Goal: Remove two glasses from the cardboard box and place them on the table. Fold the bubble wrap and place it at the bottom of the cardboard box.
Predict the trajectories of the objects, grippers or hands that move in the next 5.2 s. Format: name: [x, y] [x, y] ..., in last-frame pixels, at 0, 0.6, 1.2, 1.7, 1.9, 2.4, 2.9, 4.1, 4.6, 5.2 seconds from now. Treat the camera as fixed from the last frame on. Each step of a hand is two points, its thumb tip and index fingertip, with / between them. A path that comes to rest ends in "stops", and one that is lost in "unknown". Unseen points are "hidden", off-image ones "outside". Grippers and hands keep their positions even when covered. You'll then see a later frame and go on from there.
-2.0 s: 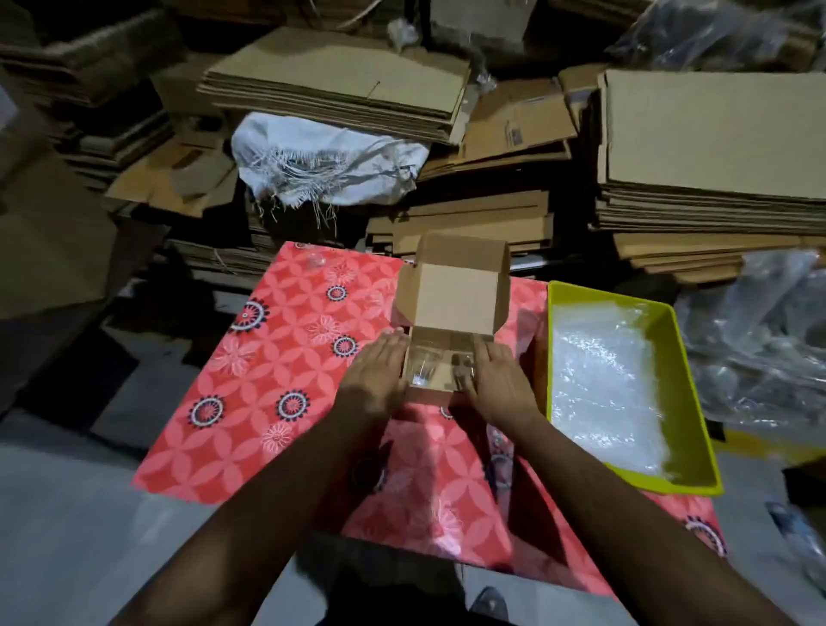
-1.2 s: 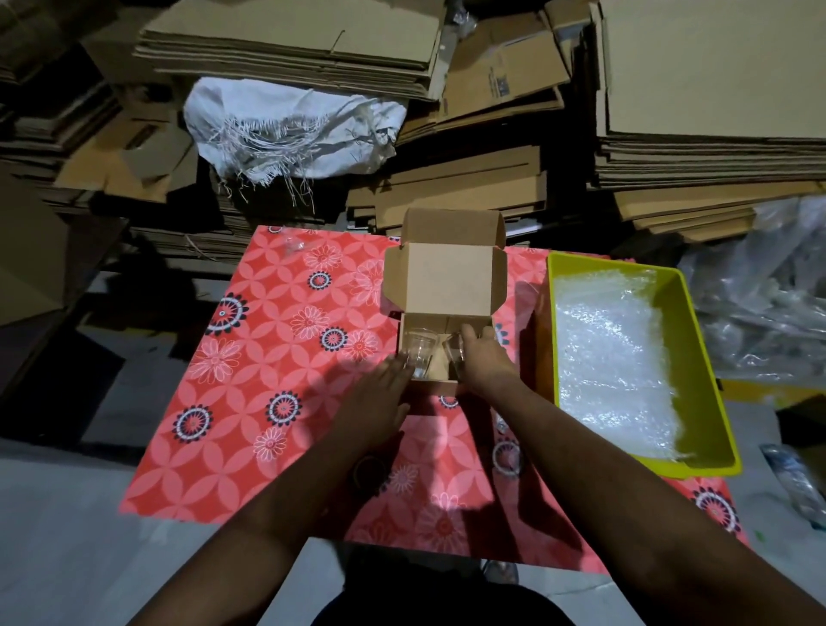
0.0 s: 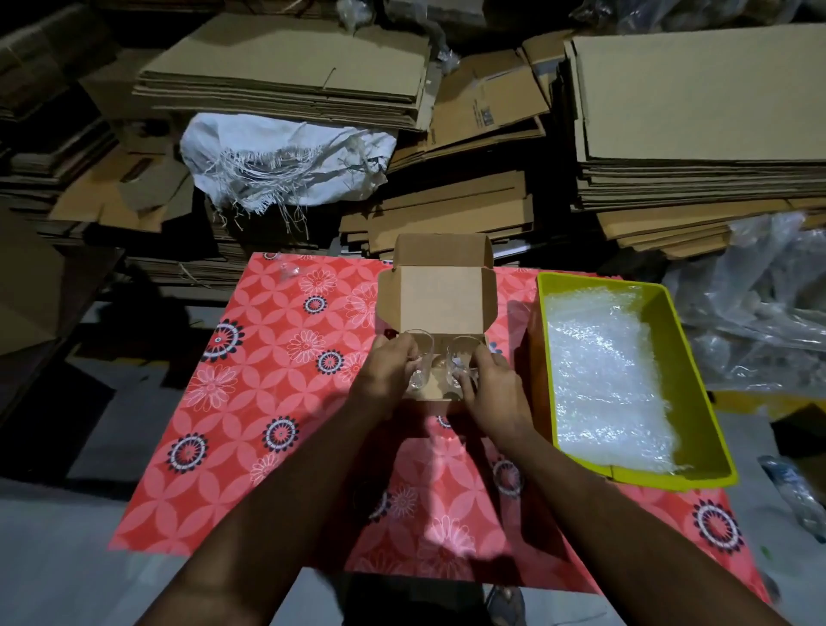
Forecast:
clear drinking glass: [416, 359] [292, 413] [287, 395] [296, 403] stops
clear drinking glass: [463, 361] [349, 365] stops
small cardboard box with hinged lid: [440, 332] [440, 332] [440, 332] [431, 350] [443, 356] [455, 355] [457, 368] stops
bubble wrap sheet: hidden hidden hidden hidden hidden [602, 375] [638, 393] [445, 295] [442, 290] [472, 240]
left hand: [412, 366]/[413, 360] [285, 402]/[288, 408] [292, 411]/[287, 384] [392, 442]/[399, 422] [404, 433]/[406, 427] [448, 400]/[450, 392] [512, 372]/[514, 348] [442, 208]/[452, 217] [429, 189]/[441, 198] [431, 177]/[456, 179]
right hand: [465, 373]/[474, 365] [358, 375]/[365, 374] [363, 371]/[363, 351] [455, 433]/[460, 433] [462, 439]/[461, 428] [592, 416]/[603, 398] [606, 329]/[597, 330] [536, 228]/[532, 201] [523, 234]/[527, 231] [519, 178]/[538, 188]

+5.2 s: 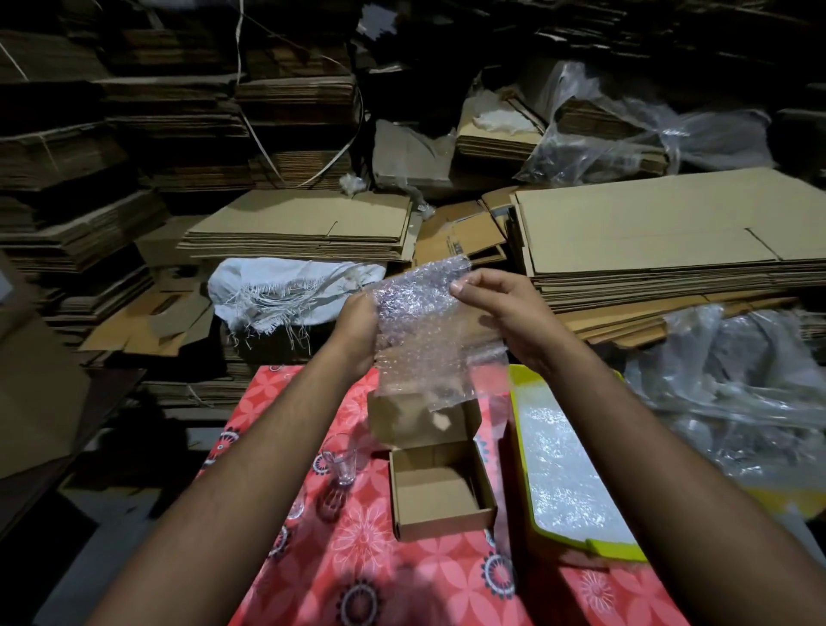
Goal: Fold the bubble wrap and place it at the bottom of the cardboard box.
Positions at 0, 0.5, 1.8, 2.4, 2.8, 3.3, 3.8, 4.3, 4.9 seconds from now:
bubble wrap sheet: [426, 333] [430, 326] [448, 362] [442, 371] [437, 380] [448, 389] [448, 386] [441, 421] [438, 445]
left hand: [395, 293]/[413, 293] [379, 255]/[404, 287] [422, 359]/[423, 351] [402, 334]/[421, 347] [397, 360]/[418, 367] [432, 385]/[427, 382] [424, 392]/[428, 381] [403, 400]/[416, 416] [414, 452]/[416, 436]
right hand: [449, 289]/[461, 295] [463, 279]/[467, 291] [468, 360]/[451, 327] [484, 363]/[465, 363] [460, 371]/[460, 363] [462, 380]/[452, 359] [464, 389]/[463, 391] [473, 389]/[458, 406] [464, 444]/[455, 424]

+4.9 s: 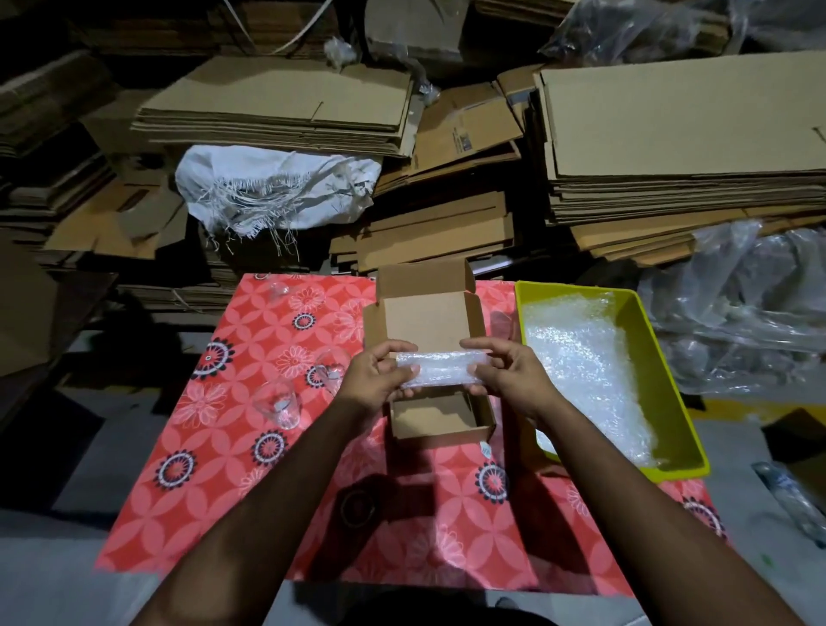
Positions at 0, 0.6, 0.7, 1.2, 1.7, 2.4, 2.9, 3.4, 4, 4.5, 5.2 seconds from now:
bubble wrap sheet: [441, 368] [434, 384] [432, 378] [440, 374] [451, 376] [437, 392] [435, 403] [435, 401] [429, 409] [433, 409] [436, 407]
left hand: [416, 374]/[417, 357] [395, 334]/[427, 355] [403, 339]/[429, 347] [433, 386]/[431, 371] [433, 380]/[440, 380] [396, 392]/[380, 374] [399, 405]/[402, 379] [429, 439]/[398, 436] [379, 453]/[380, 432] [383, 428]/[392, 413] [386, 420]/[377, 423]
right hand: [470, 368]/[461, 347] [448, 385]/[456, 384] [451, 374]/[462, 377] [461, 378]/[467, 372] [447, 376]/[470, 409] [503, 380]/[499, 357] [483, 391]/[472, 380] [450, 420]/[473, 422] [458, 417]/[462, 414] [478, 424]/[470, 401] [484, 421]/[477, 395]

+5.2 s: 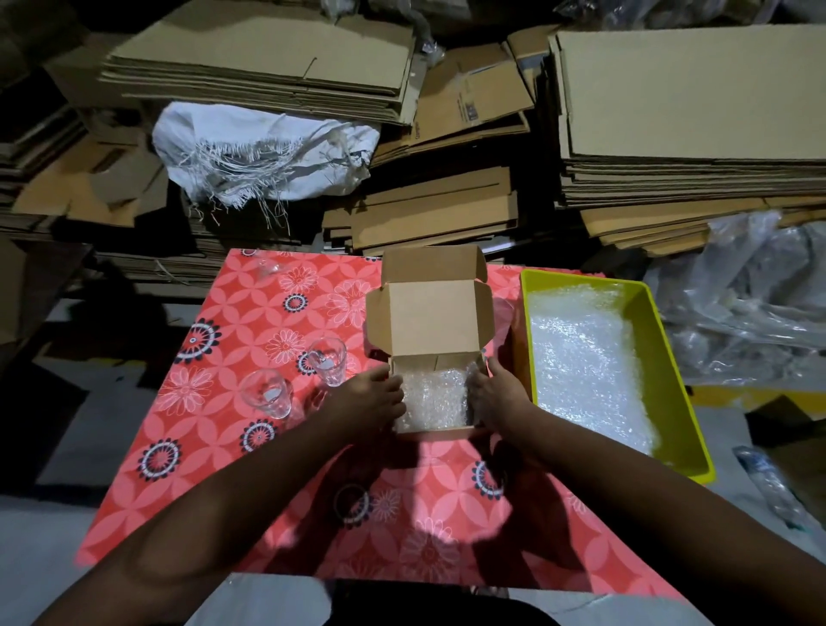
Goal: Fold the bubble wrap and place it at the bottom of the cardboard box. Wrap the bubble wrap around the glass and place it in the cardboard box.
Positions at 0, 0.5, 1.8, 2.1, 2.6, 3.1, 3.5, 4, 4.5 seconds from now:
bubble wrap sheet: hidden hidden hidden hidden [583, 376] [583, 376] [605, 392] [618, 306] [541, 222]
left hand: [381, 413]/[372, 415] [378, 413]/[392, 402] [382, 434]/[406, 415] [387, 441]/[400, 417] [448, 437]/[466, 394] [478, 434]/[486, 389] [487, 415]/[498, 368] [579, 273]/[577, 247] [506, 180]/[493, 166]
right hand: [483, 413]/[476, 386] [474, 411]/[479, 391] [474, 419]/[479, 401] [485, 411]/[468, 400] [601, 420]/[597, 414] [584, 412]/[583, 388] [607, 345]/[607, 344] [641, 199]/[650, 197] [556, 249]/[561, 273]

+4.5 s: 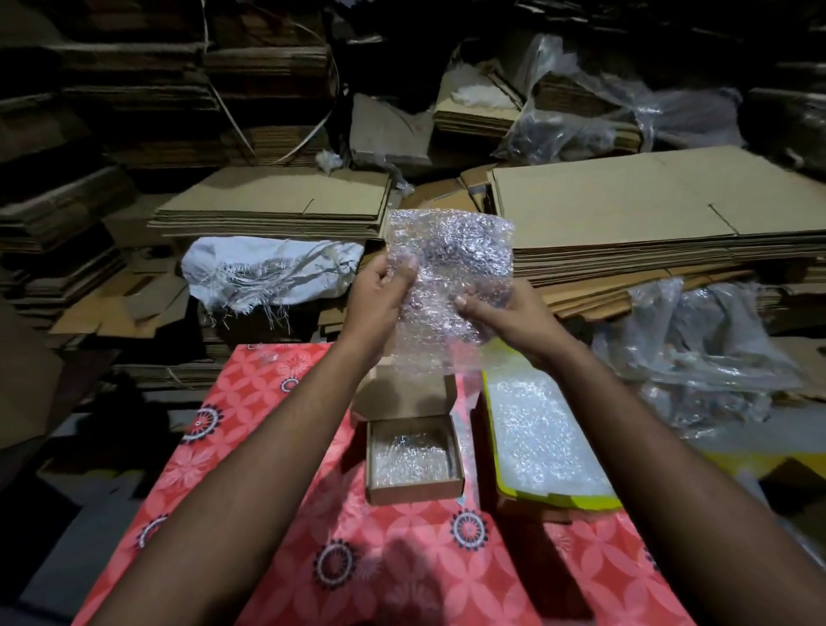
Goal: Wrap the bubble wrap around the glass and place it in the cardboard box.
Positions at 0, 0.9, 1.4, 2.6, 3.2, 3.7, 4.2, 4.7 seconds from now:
bubble wrap sheet: [448, 287] [409, 366] [416, 373] [410, 439] [412, 451] [411, 456] stops
left hand: [416, 261]/[413, 255] [367, 334]/[383, 322] [389, 371]/[389, 377] [363, 430]/[360, 416] [376, 448]/[379, 432] [382, 472]/[386, 458] [376, 463]/[376, 461] [385, 463]/[388, 450]
right hand: [457, 301]/[468, 319] [440, 344]/[428, 320] [444, 340]/[445, 345] [469, 441]/[466, 438] [443, 443]/[434, 432] [432, 465]/[430, 447] [437, 450]/[439, 444] [433, 451]/[435, 439]

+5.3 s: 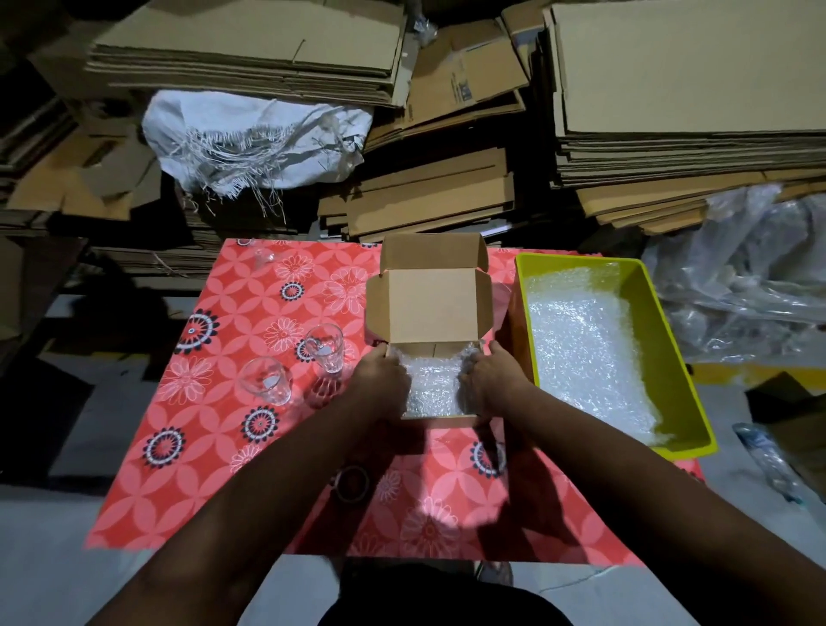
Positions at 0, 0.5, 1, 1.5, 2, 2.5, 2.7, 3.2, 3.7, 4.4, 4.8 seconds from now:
bubble wrap sheet: hidden hidden hidden [587, 359] [587, 359] [605, 371] [619, 364] [570, 324] [493, 280] [457, 327] [457, 327]
left hand: [400, 400]/[389, 394] [398, 411]/[363, 419] [383, 451]/[378, 418] [395, 408]/[382, 401] [460, 372]/[481, 342] [512, 345]/[516, 323] [538, 328]/[547, 262] [565, 260]/[554, 258] [465, 224]/[459, 228] [389, 300]/[409, 284] [405, 291]/[412, 304]
right hand: [463, 387]/[473, 383] [478, 393]/[471, 389] [486, 407]/[476, 406] [480, 394]/[461, 391] [566, 397]/[579, 367] [619, 325]/[613, 322] [618, 309]/[613, 306] [604, 257]/[569, 280] [531, 288]/[534, 288] [530, 306]/[525, 300] [534, 293]/[519, 299]

